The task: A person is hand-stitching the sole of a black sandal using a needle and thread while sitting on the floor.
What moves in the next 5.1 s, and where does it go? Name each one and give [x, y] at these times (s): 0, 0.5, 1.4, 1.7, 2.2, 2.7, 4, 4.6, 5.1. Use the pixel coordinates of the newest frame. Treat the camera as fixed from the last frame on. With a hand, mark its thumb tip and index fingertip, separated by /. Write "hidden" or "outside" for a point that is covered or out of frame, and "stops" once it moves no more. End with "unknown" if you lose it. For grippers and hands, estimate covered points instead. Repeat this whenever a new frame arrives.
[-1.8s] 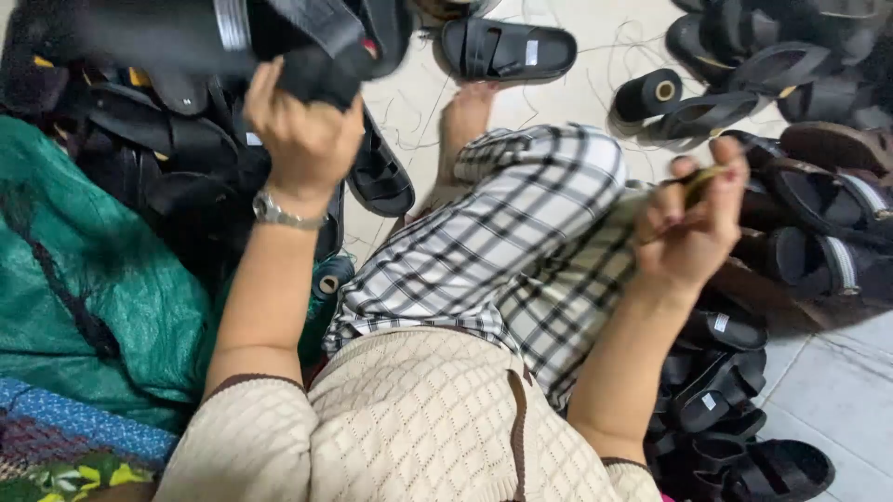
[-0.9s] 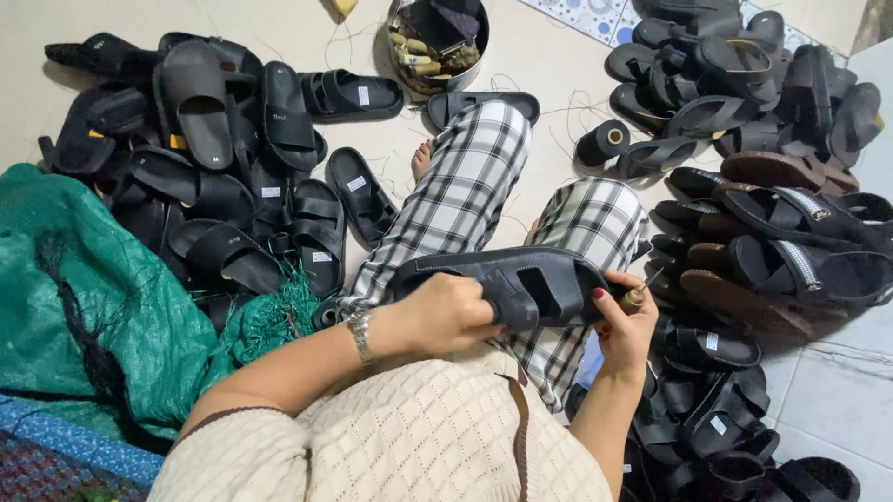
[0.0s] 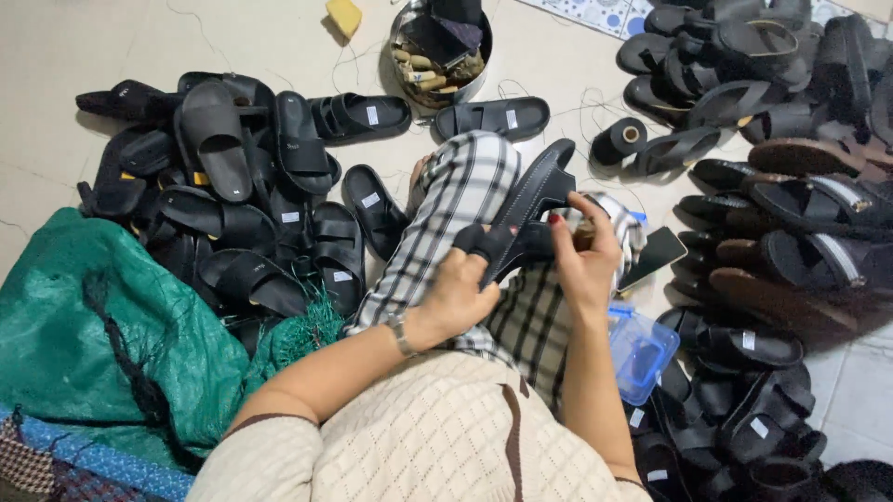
black two-strap slide sandal: [527, 212] [533, 223] [531, 258] [531, 258] [531, 258] [531, 258] [537, 236] stops
wooden-handled stitching awl: [585, 234] [569, 244] [585, 318] [481, 341] [456, 341] [470, 331] [579, 286] [566, 307] [565, 308]
left hand: [510, 279]/[499, 262] [521, 292]/[512, 289] [425, 395]/[398, 375] [393, 410]/[409, 403] [388, 407]/[379, 409] [393, 394]/[393, 385] [528, 300]/[498, 282] [509, 340]/[520, 248] [506, 334]/[528, 241]
right hand: [555, 223]/[570, 202] [551, 236]/[562, 220] [565, 302]/[566, 287] [460, 350]/[450, 333] [440, 363]/[430, 342] [454, 330]/[447, 325] [572, 302]/[569, 276] [562, 326]/[551, 295] [567, 330]/[548, 297]

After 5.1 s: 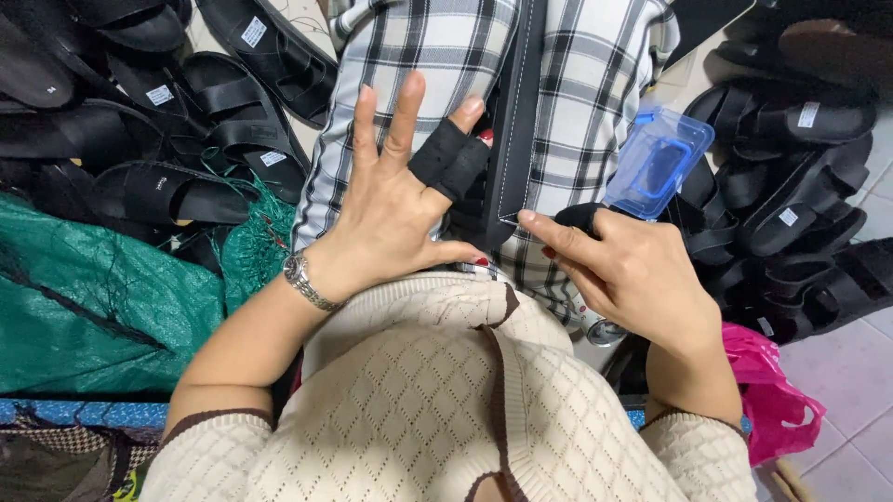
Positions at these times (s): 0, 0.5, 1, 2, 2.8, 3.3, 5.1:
wooden-handled stitching awl: [555, 234] [557, 233] [548, 231] [563, 271] [563, 271] [563, 271] [581, 254]
left hand: [478, 269]/[488, 133] [480, 267]/[492, 155] [485, 257]/[454, 192] [289, 151]/[273, 167] [328, 148]/[297, 153] [308, 54]/[294, 60] outside
right hand: [561, 254]/[530, 215] [564, 251]/[524, 213] [560, 243]/[522, 209] [642, 153]/[633, 180] [630, 135]/[619, 171] [644, 151]/[627, 179] [542, 272]/[565, 230]

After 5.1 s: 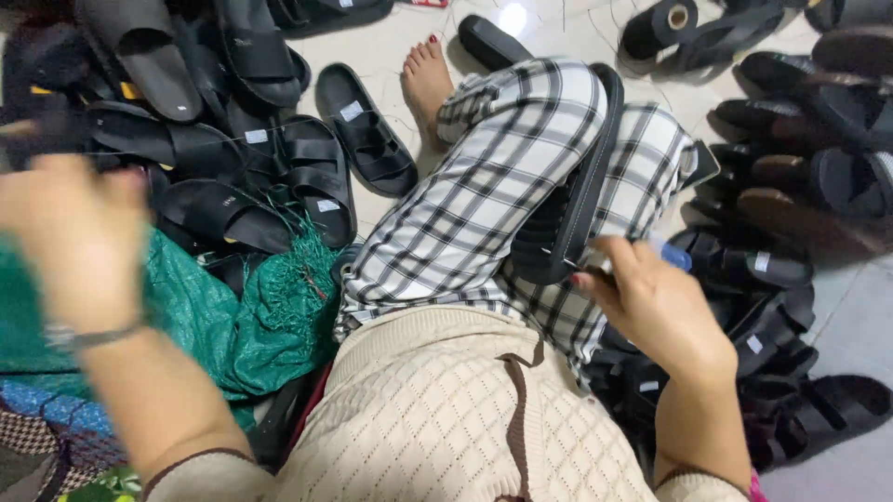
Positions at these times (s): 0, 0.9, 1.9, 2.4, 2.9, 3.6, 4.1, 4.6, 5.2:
black two-strap slide sandal: [579, 181] [560, 170] outside stops
black slide sandal with white stitching: [495, 43] [495, 43] [516, 64] outside outside [519, 191] [549, 180] [577, 158] [555, 145]
wooden-handled stitching awl: [608, 276] [697, 305] [651, 244] [655, 234] [741, 189] [850, 333] [611, 286] [583, 227] [567, 191]
left hand: [132, 180]/[81, 191] [536, 237]/[510, 242] [487, 68]/[491, 64] outside outside [489, 145]/[504, 170] [568, 132]/[569, 150] [544, 288]/[535, 212] [520, 278]/[498, 239]
right hand: [579, 284]/[599, 253] [702, 325]/[708, 287] [674, 225]/[663, 205] [660, 213]/[650, 202] [679, 162]/[709, 141] [830, 306]/[837, 305] [585, 269]/[621, 234] [553, 201]/[613, 158] [544, 179]/[579, 142]

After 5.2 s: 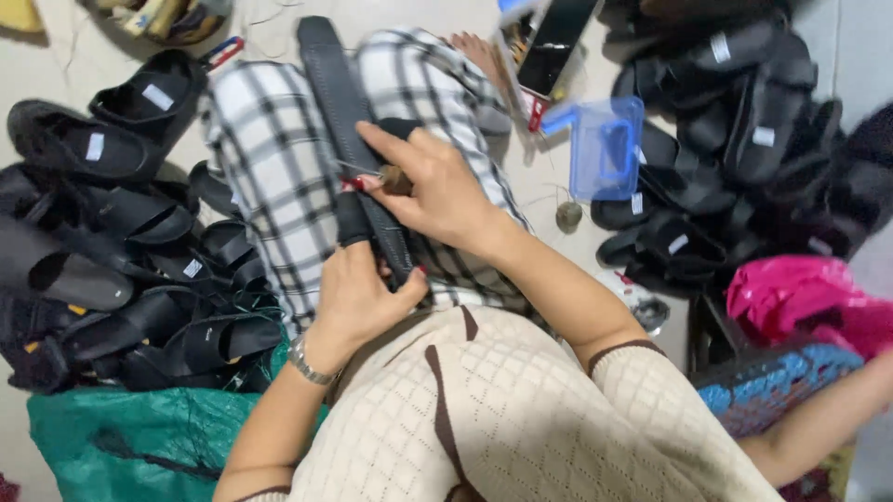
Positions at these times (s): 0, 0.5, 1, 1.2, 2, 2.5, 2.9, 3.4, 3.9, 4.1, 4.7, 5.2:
black slide sandal with white stitching: [349, 146] [356, 151] [368, 158] stops
wooden-handled stitching awl: [392, 180] [444, 231] [501, 214] [469, 234] [454, 225] [455, 221] [452, 220] [447, 222] [428, 225] [431, 229] [432, 233] [465, 244]
left hand: [423, 276]/[380, 254] [424, 270]/[384, 247] [304, 268]/[279, 253] [362, 295]/[286, 193] [402, 297]/[348, 162] [405, 295]/[359, 169] [418, 287]/[365, 189] [413, 285]/[355, 211] [410, 282]/[356, 202] [402, 268]/[358, 234] [378, 259]/[378, 241] [419, 266]/[372, 233]
right hand: [362, 186]/[361, 132] [423, 247]/[409, 225] [492, 232]/[468, 201] [473, 247]/[437, 219] [458, 240]/[411, 221] [468, 240]/[412, 220] [469, 241]/[411, 220] [456, 235]/[403, 219] [421, 237]/[396, 218] [426, 240]/[402, 221] [427, 238]/[411, 229] [500, 249]/[441, 237]

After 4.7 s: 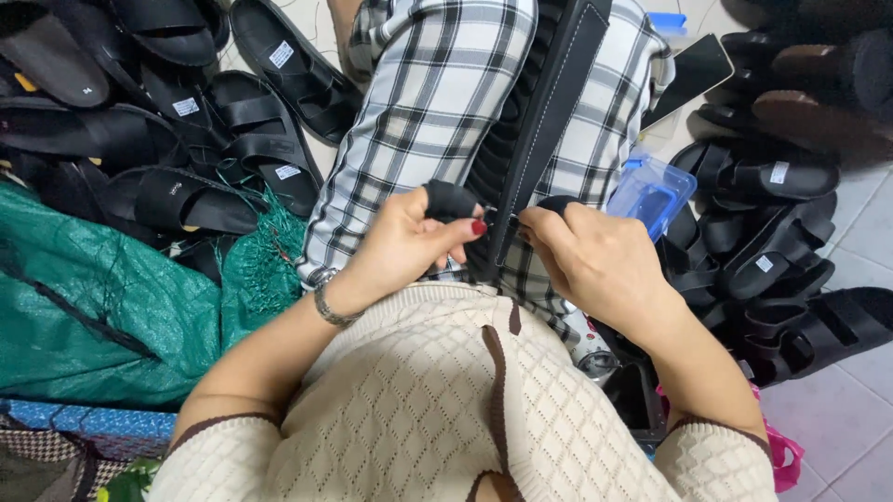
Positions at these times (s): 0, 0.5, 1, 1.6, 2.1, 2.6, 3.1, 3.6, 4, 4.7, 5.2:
black slide sandal with white stitching: [537, 128] [537, 128] [537, 128] [537, 128] [537, 128] [537, 128] [537, 128] [537, 128] [537, 128] [515, 166] [524, 163]
wooden-handled stitching awl: [547, 230] [587, 261] [604, 238] [600, 240] [571, 259] [594, 249] [623, 238] [616, 200] [582, 193] [513, 255] [555, 262]
left hand: [480, 228]/[479, 206] [503, 250]/[475, 194] [511, 258]/[491, 181] [513, 257]/[494, 182] [498, 241]/[489, 185] [291, 150]/[275, 107] [455, 244]/[455, 219] [488, 240]/[473, 215] [452, 270]/[415, 288] [479, 307]/[452, 239] [400, 224]/[368, 100]
right hand: [537, 231]/[529, 216] [618, 283]/[568, 243] [542, 260]/[552, 237] [548, 267]/[555, 262] [566, 255]/[555, 239] [879, 221]/[839, 192] [567, 247]/[561, 247] [586, 191]/[573, 199] [548, 167]/[543, 179] [480, 254]/[528, 168] [556, 279]/[532, 237]

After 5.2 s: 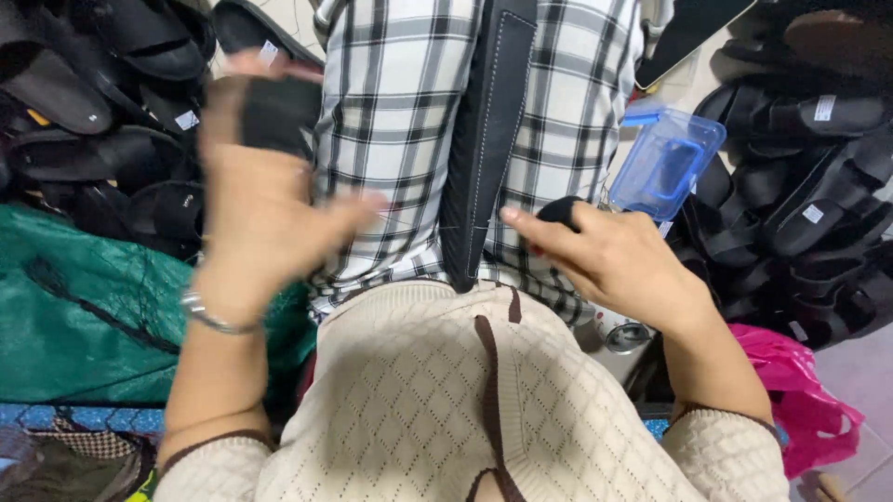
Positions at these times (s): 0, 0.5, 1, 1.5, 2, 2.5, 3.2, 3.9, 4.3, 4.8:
wooden-handled stitching awl: [544, 237] [537, 226] [540, 231] [536, 225] [528, 216] [529, 230] [536, 249] [553, 230] [526, 236] [533, 220]
left hand: [373, 213]/[316, 86] [457, 283]/[464, 130] [459, 279]/[468, 143] [462, 280]/[472, 136] [459, 274]/[436, 172] [430, 276]/[416, 266] [489, 258]/[458, 210] [501, 266]/[457, 169] [497, 263]/[458, 170] [489, 262]/[459, 177]
right hand: [547, 255]/[515, 212] [540, 248]/[498, 210] [539, 258]/[495, 206] [535, 251]/[497, 209] [510, 237]/[480, 204] [520, 237]/[517, 222] [549, 259]/[511, 235] [511, 241]/[521, 212] [496, 243]/[496, 219] [507, 229]/[509, 208]

